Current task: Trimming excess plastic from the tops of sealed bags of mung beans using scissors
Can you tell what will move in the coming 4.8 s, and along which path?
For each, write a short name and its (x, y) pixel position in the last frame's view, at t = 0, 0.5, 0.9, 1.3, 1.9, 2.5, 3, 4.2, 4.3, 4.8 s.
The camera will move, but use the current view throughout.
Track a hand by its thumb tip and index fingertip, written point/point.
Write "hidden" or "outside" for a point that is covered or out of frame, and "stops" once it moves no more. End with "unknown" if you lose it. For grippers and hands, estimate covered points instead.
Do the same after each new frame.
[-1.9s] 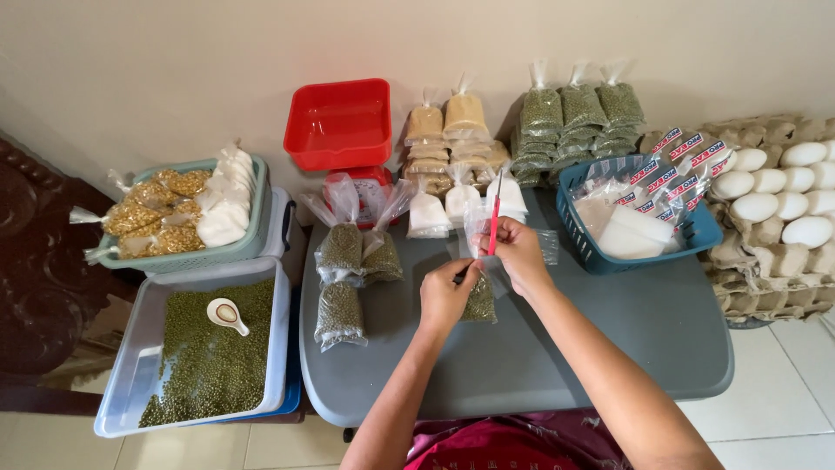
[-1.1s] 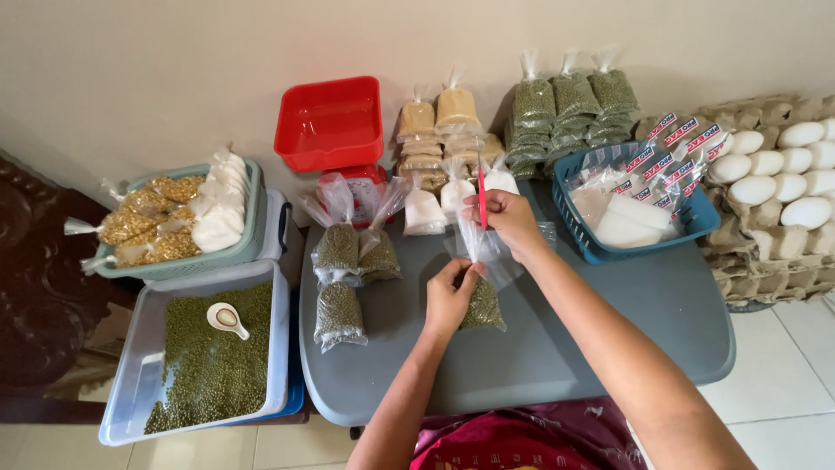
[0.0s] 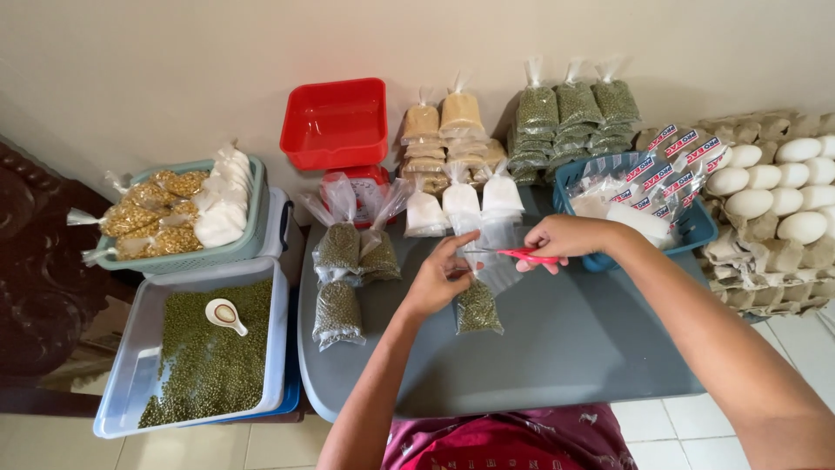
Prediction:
red-handled scissors: (514, 255) (506, 251) (507, 251) (508, 251) (516, 254) (521, 256) (480, 263) (472, 255) (471, 257) (472, 262)
bag of mung beans: (478, 308) (478, 310) (478, 311) (477, 311) (478, 314) (477, 315) (461, 289) (462, 287) (458, 281) (454, 276)
left hand: (473, 279)/(479, 232) (476, 278)/(482, 235) (478, 277)/(485, 235) (479, 277)/(488, 236) (487, 281)/(490, 229) (480, 280)/(470, 231) (449, 248)/(449, 247) (449, 256)/(453, 264) (441, 255)/(448, 262) (439, 251)/(444, 263)
right hand: (524, 267)/(537, 273) (513, 266)/(525, 269) (517, 264)/(525, 267) (517, 263)/(528, 269) (521, 268)/(540, 272) (505, 279)/(513, 266) (453, 289)/(465, 274) (454, 274)/(463, 269) (450, 279)/(463, 267) (453, 286)/(465, 270)

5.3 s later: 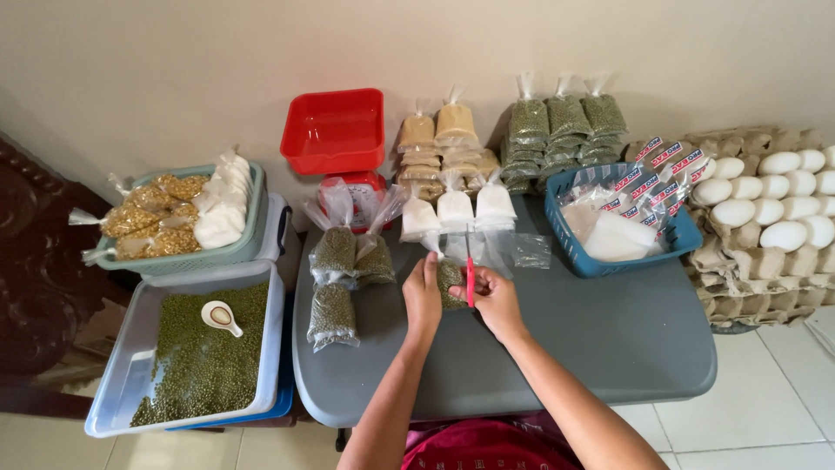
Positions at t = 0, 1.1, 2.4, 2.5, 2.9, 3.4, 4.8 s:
red-handled scissors: (470, 268) (480, 268) (576, 76) (573, 76) (564, 75) (568, 83) (560, 94)
bag of mung beans: (450, 283) (451, 272) (536, 100) (533, 101) (540, 97) (548, 101) hidden
left hand: (432, 255)/(438, 265) (443, 264)/(434, 264) (455, 241)/(466, 247) (471, 218)/(476, 221) (531, 104)/(534, 83) (545, 108)/(546, 87) (535, 128)/(524, 92)
right hand: (448, 290)/(460, 273) (454, 285)/(469, 269) (545, 95)/(559, 100) (541, 96)/(555, 102) (554, 106)/(565, 99) (560, 109)/(571, 102) (534, 117)/(556, 114)

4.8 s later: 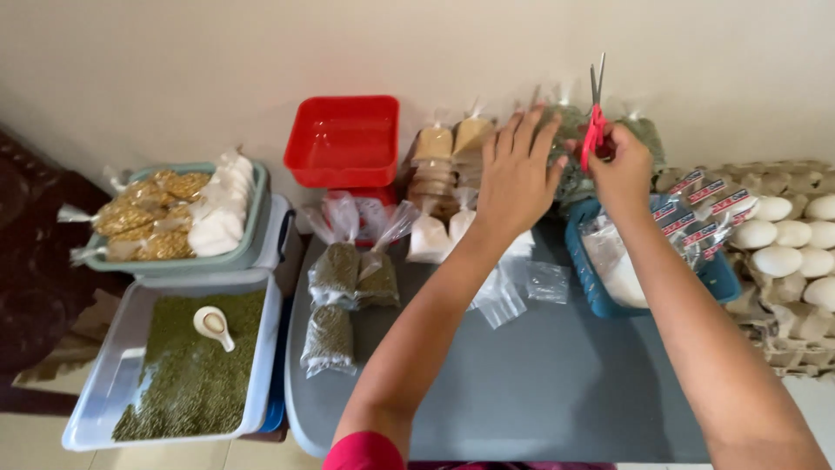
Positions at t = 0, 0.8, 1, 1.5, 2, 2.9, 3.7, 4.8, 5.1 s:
red-handled scissors: (595, 117) (472, 306) (471, 309) (472, 312) (493, 289) (508, 266) (505, 249) (522, 211) (544, 240)
bag of mung beans: (329, 336) (331, 323) (330, 323) (323, 327) (422, 326) (480, 342) (479, 339) (484, 345) (483, 345)
left hand: (566, 157)/(556, 117) (352, 316)/(313, 314) (353, 317)/(314, 313) (345, 314)/(315, 310) (448, 329)/(420, 287) (491, 307)/(487, 313) (486, 307)/(482, 304) (484, 314)/(476, 304) (478, 313)/(494, 294)
right hand: (563, 141)/(588, 138) (472, 323)/(469, 313) (464, 325)/(468, 316) (457, 327)/(469, 317) (472, 313)/(470, 292) (480, 285)/(493, 278) (479, 267)/(493, 265) (489, 232)/(499, 220) (530, 257)/(536, 249)

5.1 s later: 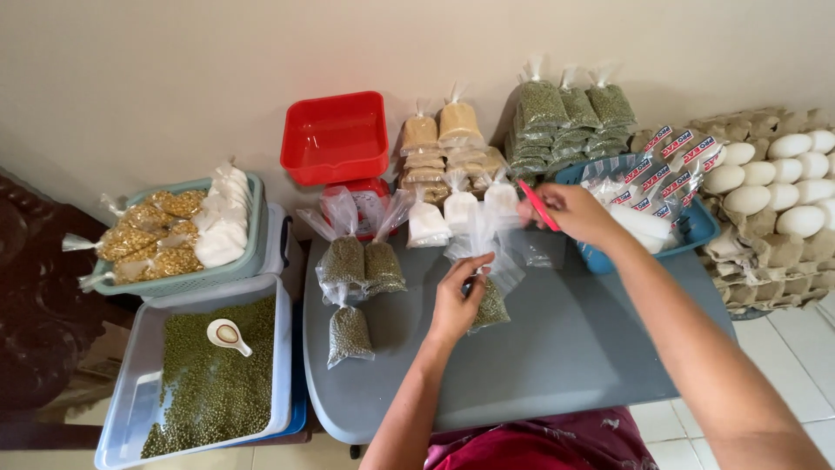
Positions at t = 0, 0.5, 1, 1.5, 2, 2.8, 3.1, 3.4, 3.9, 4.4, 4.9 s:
red-handled scissors: (532, 200) (530, 264) (524, 262) (520, 260) (526, 258) (523, 262) (529, 260) (526, 249) (510, 277) (508, 265) (500, 265)
bag of mung beans: (489, 304) (495, 313) (498, 319) (498, 319) (500, 320) (500, 323) (496, 320) (491, 323) (488, 306) (491, 298) (490, 296)
left hand: (481, 278)/(493, 257) (488, 289)/(492, 247) (493, 291)/(493, 246) (494, 292)/(491, 244) (499, 290)/(496, 240) (500, 291)/(497, 241) (493, 289)/(483, 238) (486, 293)/(455, 236) (484, 276)/(456, 235) (482, 275)/(474, 281) (477, 274)/(469, 286)
right hand: (521, 217)/(526, 210) (539, 280)/(558, 280) (534, 275)/(542, 280) (528, 273)/(541, 275) (532, 272)/(551, 274) (528, 274)/(547, 279) (534, 276)/(549, 282) (513, 265)/(519, 262) (485, 306)/(494, 281) (480, 288)/(488, 270) (479, 287)/(487, 275)

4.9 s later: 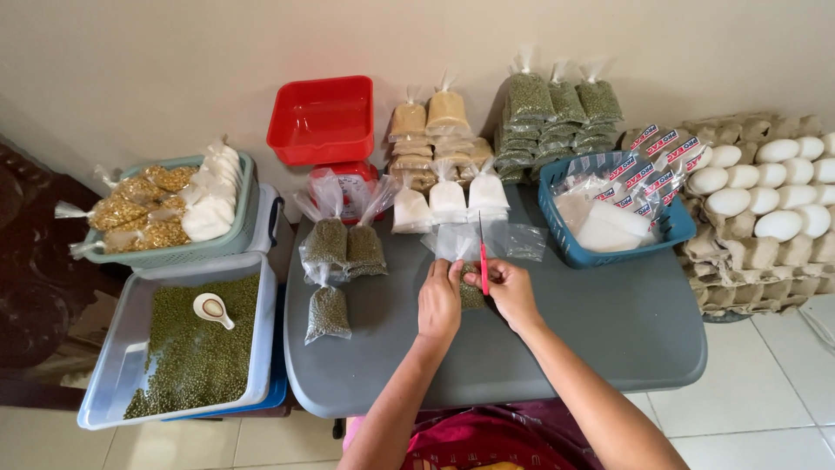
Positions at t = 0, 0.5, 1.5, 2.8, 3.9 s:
red-handled scissors: (483, 256) (476, 270) (495, 259) (605, 54) (577, 77)
bag of mung beans: (471, 286) (458, 277) (464, 277) (569, 81) (567, 85)
left hand: (459, 264)/(451, 275) (439, 259)/(441, 271) (426, 257)/(448, 259) (449, 249)/(454, 248) (533, 115)/(542, 85)
right hand: (460, 276)/(469, 265) (456, 294)/(466, 276) (473, 277)/(485, 263) (594, 70)/(603, 72) (570, 91)/(585, 75)

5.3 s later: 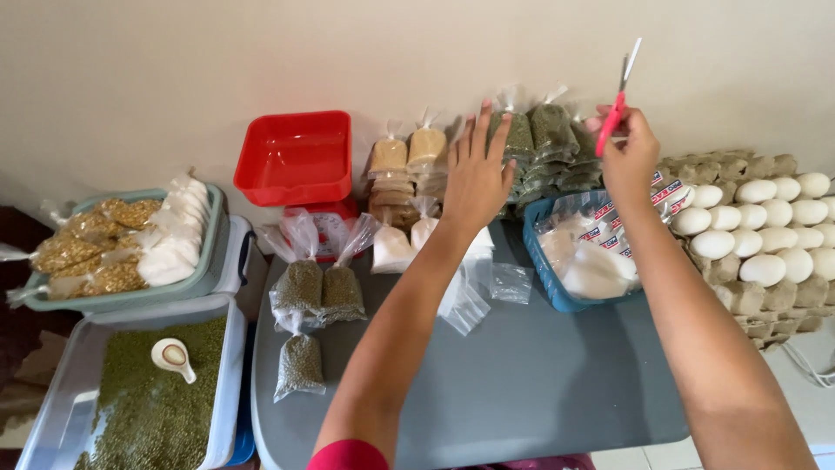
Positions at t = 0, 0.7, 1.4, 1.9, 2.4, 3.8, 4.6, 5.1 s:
red-handled scissors: (617, 104) (432, 334) (434, 336) (456, 298) (472, 260) (463, 242) (473, 230) (511, 302)
bag of mung beans: (300, 364) (310, 367) (324, 382) (419, 371) (455, 357) (454, 361) (449, 358) (448, 357)
left hand: (511, 158)/(508, 113) (313, 344)/(288, 347) (330, 354)/(314, 334) (440, 368)/(430, 340) (455, 316)/(452, 316) (455, 320)/(455, 331) (439, 323)/(453, 300) (441, 317)/(449, 299)
right hand: (584, 118)/(600, 110) (432, 350)/(437, 347) (432, 355)/(440, 338) (437, 318)/(436, 306) (447, 280)/(454, 277) (444, 271)/(450, 252) (469, 249)/(471, 240) (517, 324)/(532, 320)

